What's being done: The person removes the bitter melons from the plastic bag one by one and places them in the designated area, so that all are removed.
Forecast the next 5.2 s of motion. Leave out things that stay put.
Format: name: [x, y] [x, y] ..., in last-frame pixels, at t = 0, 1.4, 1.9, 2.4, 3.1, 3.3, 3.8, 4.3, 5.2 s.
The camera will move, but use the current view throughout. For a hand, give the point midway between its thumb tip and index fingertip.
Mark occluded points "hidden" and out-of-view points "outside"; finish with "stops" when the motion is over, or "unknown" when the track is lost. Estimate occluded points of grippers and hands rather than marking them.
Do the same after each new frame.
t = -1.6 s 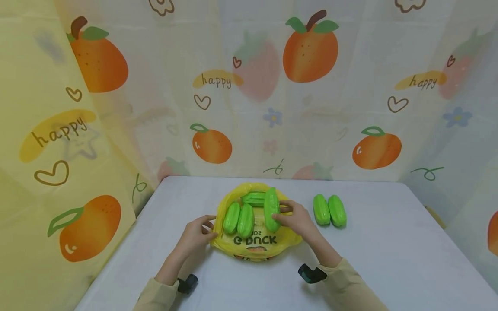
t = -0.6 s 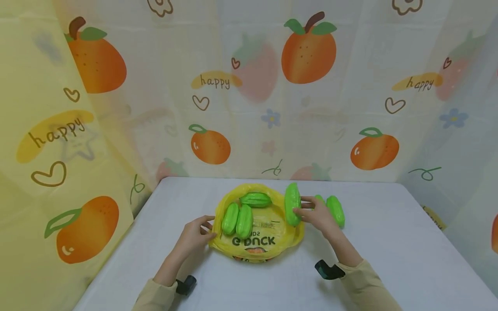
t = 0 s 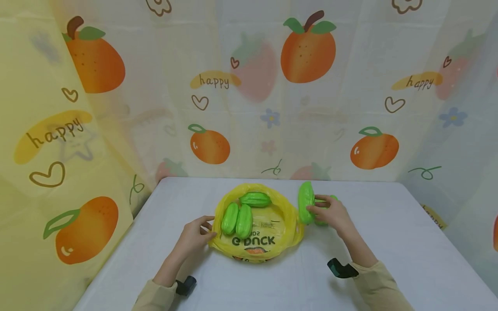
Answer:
green bitter melon: [307, 203] [341, 202] [350, 202] [354, 207] [355, 211] stops
right hand: [305, 201] [340, 200] [349, 201] [353, 205] [354, 209] stops

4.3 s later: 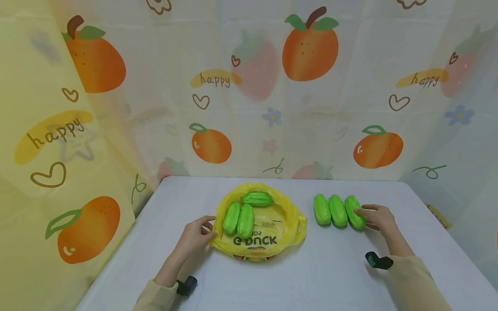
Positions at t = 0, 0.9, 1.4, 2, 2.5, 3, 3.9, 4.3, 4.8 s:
right hand: [354, 209] [355, 209] [354, 210] [358, 208] [352, 199] [324, 195] [281, 196] [266, 200] [252, 209]

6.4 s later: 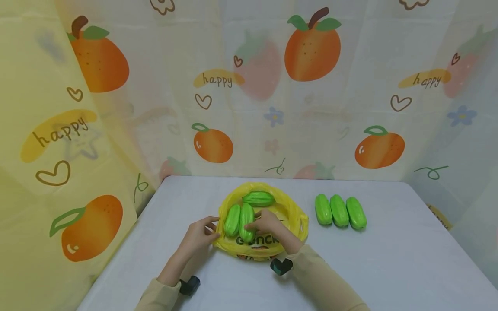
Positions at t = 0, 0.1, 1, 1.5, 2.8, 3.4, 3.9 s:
green bitter melon: [247, 223] [247, 223] [251, 223] [258, 221] [281, 218] [295, 220] [306, 221]
right hand: [245, 222] [245, 223] [249, 220] [257, 218] [280, 216] [293, 218] [304, 219]

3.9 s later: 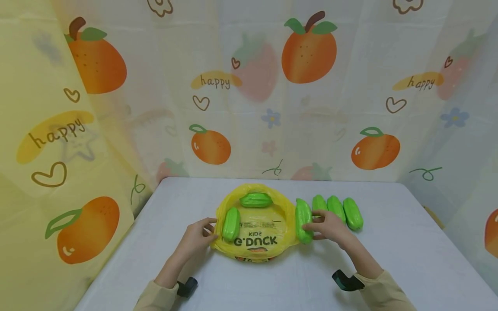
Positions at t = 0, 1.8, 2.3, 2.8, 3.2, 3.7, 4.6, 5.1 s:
green bitter melon: [303, 221] [327, 248] stops
right hand: [302, 220] [325, 244] [326, 245] [326, 244] [326, 243] [325, 242] [325, 219] [303, 209]

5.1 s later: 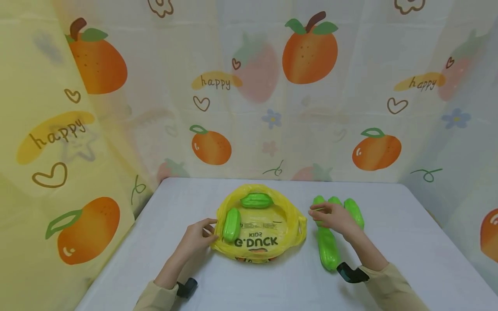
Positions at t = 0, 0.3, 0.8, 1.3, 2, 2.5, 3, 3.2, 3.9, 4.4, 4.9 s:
right hand: [304, 210] [290, 207] [269, 207] [252, 211] [238, 217] [234, 222] [232, 225] stops

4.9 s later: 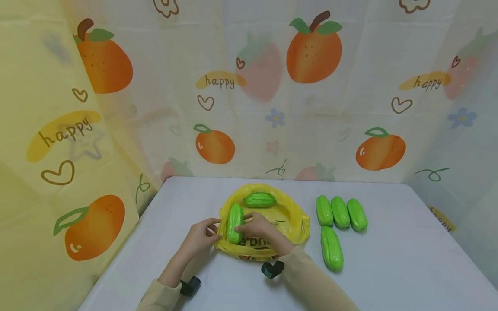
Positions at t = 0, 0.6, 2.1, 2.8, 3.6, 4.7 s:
green bitter melon: [235, 224] [238, 220] [250, 215] [266, 214] [294, 217] [327, 224]
right hand: [235, 224] [237, 220] [250, 213] [265, 210] [293, 215] [328, 222]

